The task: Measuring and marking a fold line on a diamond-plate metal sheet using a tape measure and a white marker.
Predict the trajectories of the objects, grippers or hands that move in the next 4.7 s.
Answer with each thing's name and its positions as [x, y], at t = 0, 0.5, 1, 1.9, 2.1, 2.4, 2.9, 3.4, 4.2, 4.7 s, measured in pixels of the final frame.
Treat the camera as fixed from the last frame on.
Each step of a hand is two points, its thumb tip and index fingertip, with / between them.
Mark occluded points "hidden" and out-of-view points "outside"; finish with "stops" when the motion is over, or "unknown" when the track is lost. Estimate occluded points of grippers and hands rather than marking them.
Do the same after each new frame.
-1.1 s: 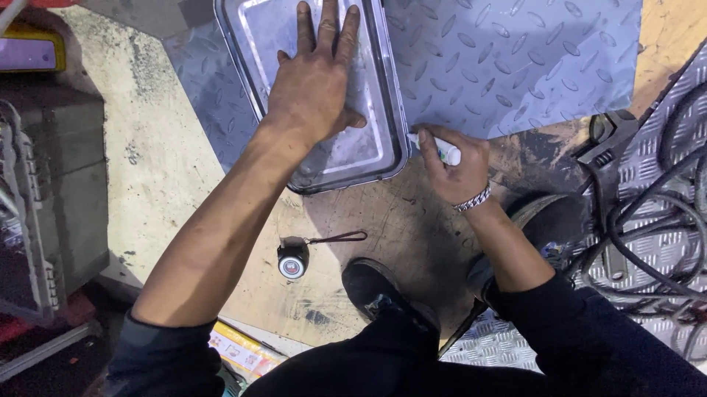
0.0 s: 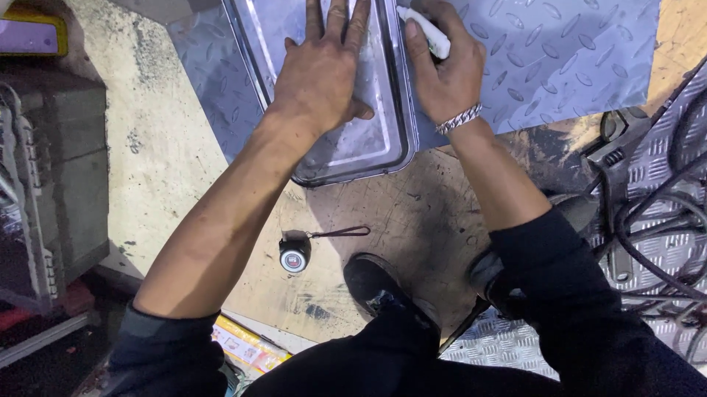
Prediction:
rectangular metal tray: [326, 68] [326, 68] [308, 95] [234, 236] [262, 226] stops
white marker pen: [428, 33] [445, 195] [386, 202] [292, 285] [303, 272] [314, 282] [309, 368] outside outside outside
left hand: [365, 112]/outside [362, 117]/outside [307, 185]/[253, 155] [243, 291]/[234, 289] [294, 296]/[280, 287] [333, 310]/[300, 305] [362, 380]/[349, 375] outside outside outside
right hand: [410, 26]/[419, 5] [437, 182]/[434, 173] [373, 209]/[371, 187] [297, 297]/[281, 271] [301, 277]/[300, 256] [316, 269]/[324, 259] [321, 355]/[312, 344] [320, 391]/[335, 389] outside outside

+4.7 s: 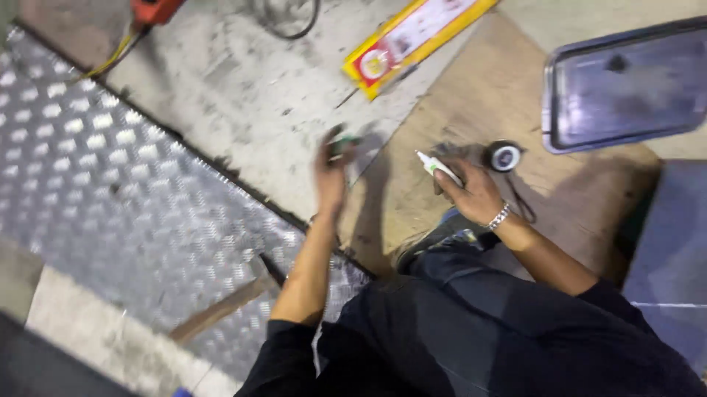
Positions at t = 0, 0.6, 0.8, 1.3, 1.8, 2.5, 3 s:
white marker pen: [439, 169] [688, 200] outside [573, 112] [596, 66] stops
green marker cap: [344, 143] outside outside [551, 133] [563, 90] stops
blue-grey diamond-plate sheet: [672, 270] [672, 270] [672, 270] [672, 270] [672, 270] [679, 281] outside
left hand: [346, 155]/[333, 136] [677, 173]/[639, 156] outside [510, 157]/[498, 132] [398, 194]/[396, 161] [421, 171]/[424, 146] outside
right hand: [439, 177]/[436, 171] [681, 203]/[659, 201] outside outside outside [664, 393]/outside outside

